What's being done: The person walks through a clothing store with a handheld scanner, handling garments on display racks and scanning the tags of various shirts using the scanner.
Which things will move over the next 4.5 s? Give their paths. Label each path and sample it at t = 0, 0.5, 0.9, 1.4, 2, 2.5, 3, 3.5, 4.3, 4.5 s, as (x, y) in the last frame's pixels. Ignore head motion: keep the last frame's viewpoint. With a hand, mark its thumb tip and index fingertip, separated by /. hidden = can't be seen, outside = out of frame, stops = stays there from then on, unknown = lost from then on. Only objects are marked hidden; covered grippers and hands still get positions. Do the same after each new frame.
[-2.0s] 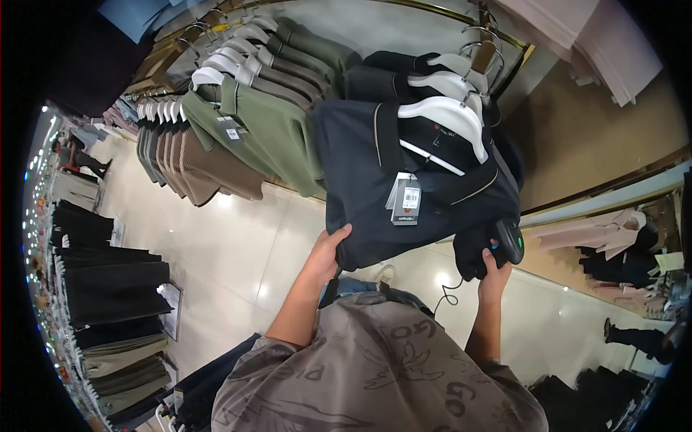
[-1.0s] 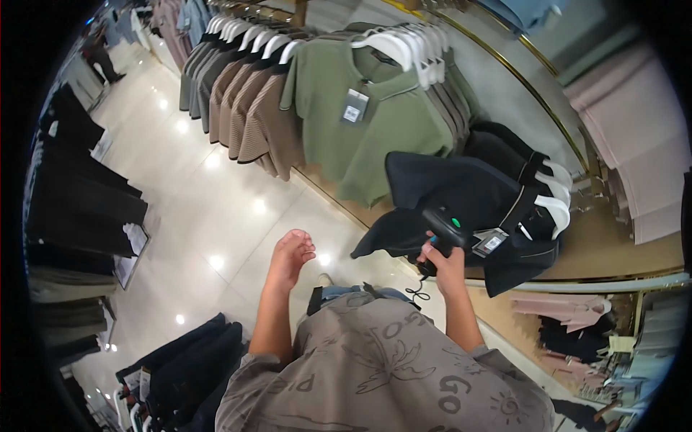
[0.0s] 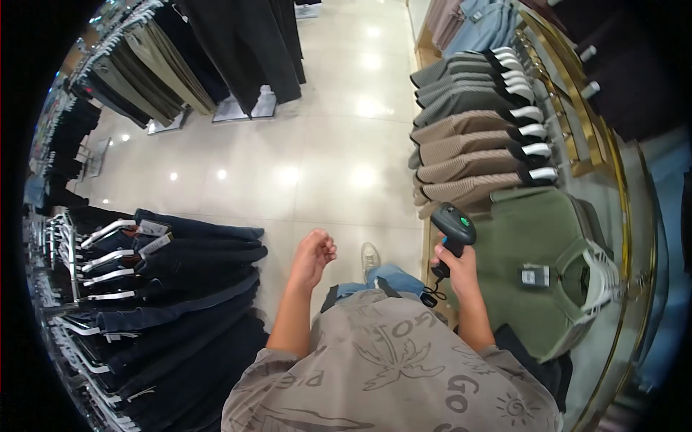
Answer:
black handheld barcode scanner: (453, 230) (403, 142) (325, 104) (236, 95) (193, 86) (190, 81) (170, 100) (148, 121) (135, 153) (132, 155)
blue jeans on hanger: (200, 228) (200, 228) (200, 228) (200, 228) (200, 228) (200, 228) (155, 245) (160, 249) (170, 242) (170, 244)
left hand: (322, 231)/(324, 238) (297, 183)/(301, 192) (203, 167)/(208, 170) (157, 196)/(161, 195) (156, 216)/(163, 215) (165, 218)/(175, 234) (146, 235)/(154, 252) (152, 253)/(161, 255) (162, 224)/(173, 231) (171, 207)/(178, 219)
right hand: (440, 248)/(441, 237) (398, 160)/(396, 153) (319, 122)/(320, 116) (233, 110)/(236, 107) (195, 94)/(195, 96) (195, 84)/(194, 88) (176, 102)/(175, 106) (154, 121)/(154, 124) (142, 149)/(145, 150) (139, 151)/(141, 154)

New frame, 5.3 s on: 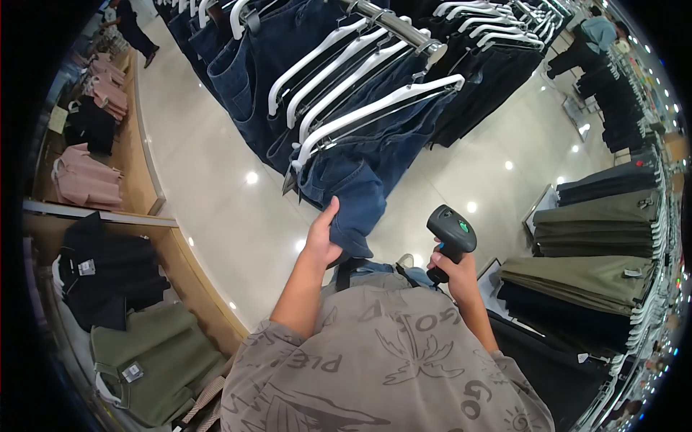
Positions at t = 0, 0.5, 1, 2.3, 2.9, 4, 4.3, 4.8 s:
black handheld barcode scanner: (451, 234) (417, 250) (383, 270) (383, 262) (386, 269) (389, 285) (343, 288) (209, 302)
blue jeans on hanger: (362, 167) (375, 184) (377, 196) (371, 179) (362, 177) (375, 188) stops
left hand: (335, 197)/(359, 197) (328, 203)/(356, 205) (329, 201)/(352, 201) (317, 190)/(348, 188) (303, 207)/(335, 203) (315, 298)/(318, 304) (269, 308)/(272, 313) (182, 326)/(183, 329)
right hand: (435, 257)/(436, 245) (405, 276)/(403, 241) (386, 294)/(370, 262) (378, 292)/(377, 258) (380, 299)/(378, 271) (388, 314)/(373, 287) (347, 316)/(332, 294) (221, 323)/(222, 318)

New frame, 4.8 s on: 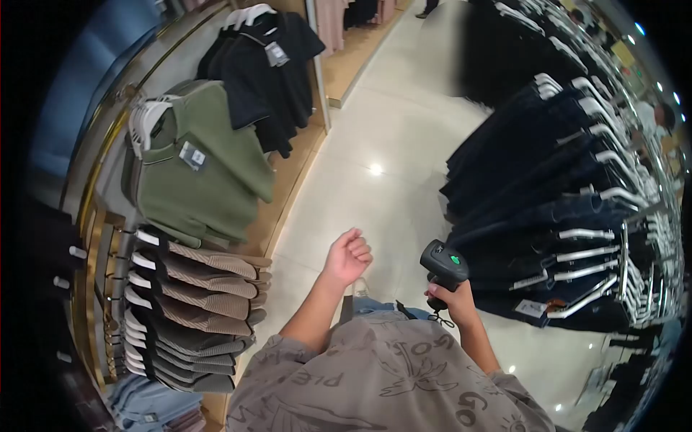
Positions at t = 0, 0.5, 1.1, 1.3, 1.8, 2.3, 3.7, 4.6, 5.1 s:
black handheld barcode scanner: (444, 267) (374, 205) (386, 118) (387, 103) (353, 68) (338, 50) (382, 9) outside outside
left hand: (353, 230)/(357, 234) (279, 248)/(279, 250) (306, 135)/(309, 134) (309, 124)/(313, 123) (271, 87)/(275, 84) (264, 57)/(268, 57) (322, 9)/(325, 9) (327, 3)/(328, 11) outside/(349, 6)
right hand: (432, 288)/(433, 285) (371, 228)/(373, 227) (387, 131)/(390, 133) (388, 114)/(389, 117) (352, 76)/(357, 77) (338, 55)/(341, 58) (383, 10)/(382, 12) outside outside

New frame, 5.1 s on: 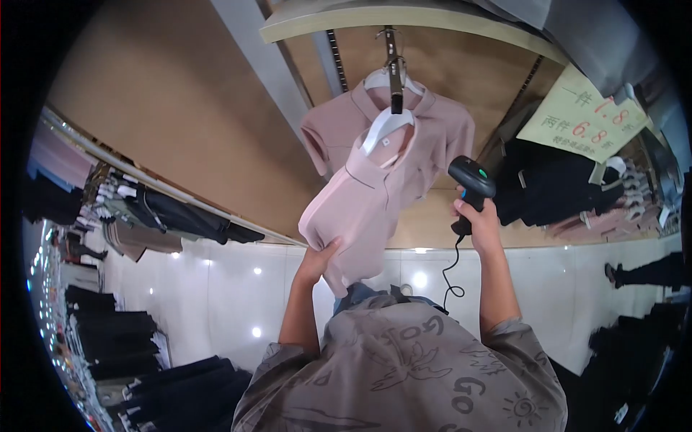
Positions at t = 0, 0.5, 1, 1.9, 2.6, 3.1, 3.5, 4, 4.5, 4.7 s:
black handheld barcode scanner: (471, 184) (430, 141) (437, 155) (462, 210) (420, 302) (419, 302) (415, 315) (439, 320) (447, 214) (448, 186)
pink polo shirt on hanger: (368, 200) (354, 210) (361, 205) (359, 214) (331, 278) (319, 281) (311, 292) (313, 284) (333, 240) (326, 221)
left hand: (339, 240)/(333, 229) (311, 236)/(317, 228) (303, 215)/(314, 209) (322, 231)/(319, 218) (356, 240)/(348, 229) (337, 223)/(326, 216) (278, 244)/(296, 251) (310, 211)/(333, 216) (352, 237)/(374, 249) (358, 250)/(380, 264)
right hand: (459, 202)/(461, 191) (427, 169)/(426, 153) (436, 180)/(431, 156) (442, 237)/(448, 200) (408, 320)/(406, 295) (408, 325)/(407, 301) (408, 330)/(403, 308) (418, 327)/(415, 304) (420, 260)/(419, 222) (416, 239)/(416, 195)

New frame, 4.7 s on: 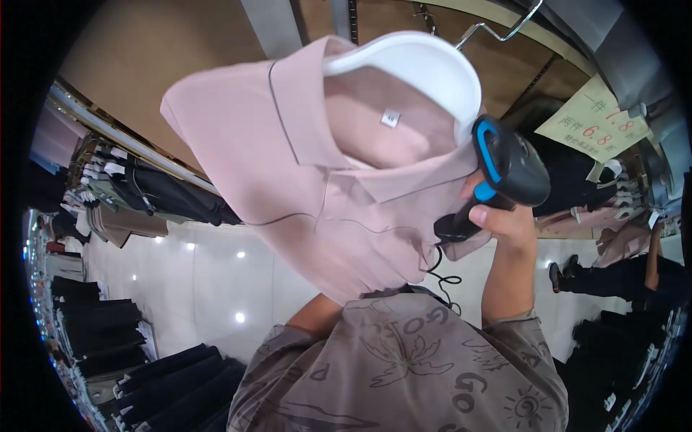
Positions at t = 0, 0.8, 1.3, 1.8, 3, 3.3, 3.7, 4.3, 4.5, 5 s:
black handheld barcode scanner: (505, 170) (512, 157) (517, 175) (512, 202) (489, 231) (493, 229) (490, 227) (471, 230) (470, 234) (450, 227)
pink polo shirt on hanger: (341, 200) (353, 186) (359, 188) (368, 198) (389, 207) (383, 204) (368, 199) (348, 190) (342, 191) (293, 211)
left hand: (393, 230)/(414, 245) (334, 267)/(371, 282) (206, 269)/(211, 249) (276, 220)/(271, 225) (346, 196)/(347, 206) (341, 206)/(337, 218) (331, 209)/(337, 237) (317, 183)/(312, 217) (308, 185)/(306, 218) (254, 215)/(258, 247)
right hand: (471, 218)/(472, 175) (486, 188)/(486, 160) (491, 202)/(493, 178) (483, 229)/(487, 208) (464, 258)/(474, 220) (468, 258)/(473, 230) (467, 253)/(466, 230) (447, 261)/(452, 220) (444, 263)/(450, 219) (424, 257)/(424, 212)

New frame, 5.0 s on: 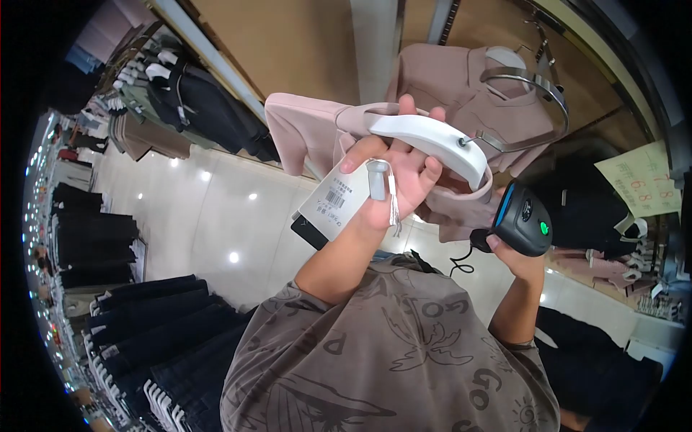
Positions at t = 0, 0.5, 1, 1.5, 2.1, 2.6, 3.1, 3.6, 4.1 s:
black handheld barcode scanner: (521, 220) (483, 218) (478, 223) (457, 216) (394, 253) (387, 250) (355, 213) (325, 211) (320, 229)
pink polo shirt on hanger: (384, 151) (337, 179) (341, 185) (311, 216) (270, 287) (275, 297) (245, 296) (241, 299) (238, 315)
left hand: (348, 139)/(337, 177) (284, 167)/(288, 207) (283, 185)/(290, 215) (273, 230)/(282, 246) (252, 304)/(260, 310) (248, 305)/(263, 311) (242, 334)/(243, 296) (283, 330)/(316, 318) (222, 355)/(241, 323)
right hand: (488, 241)/(501, 198) (455, 245)/(470, 193) (452, 252)/(458, 199) (436, 250)/(438, 198) (391, 285)/(375, 253) (384, 284)/(368, 253) (355, 254)/(337, 221) (331, 254)/(307, 212) (328, 271)/(304, 232)

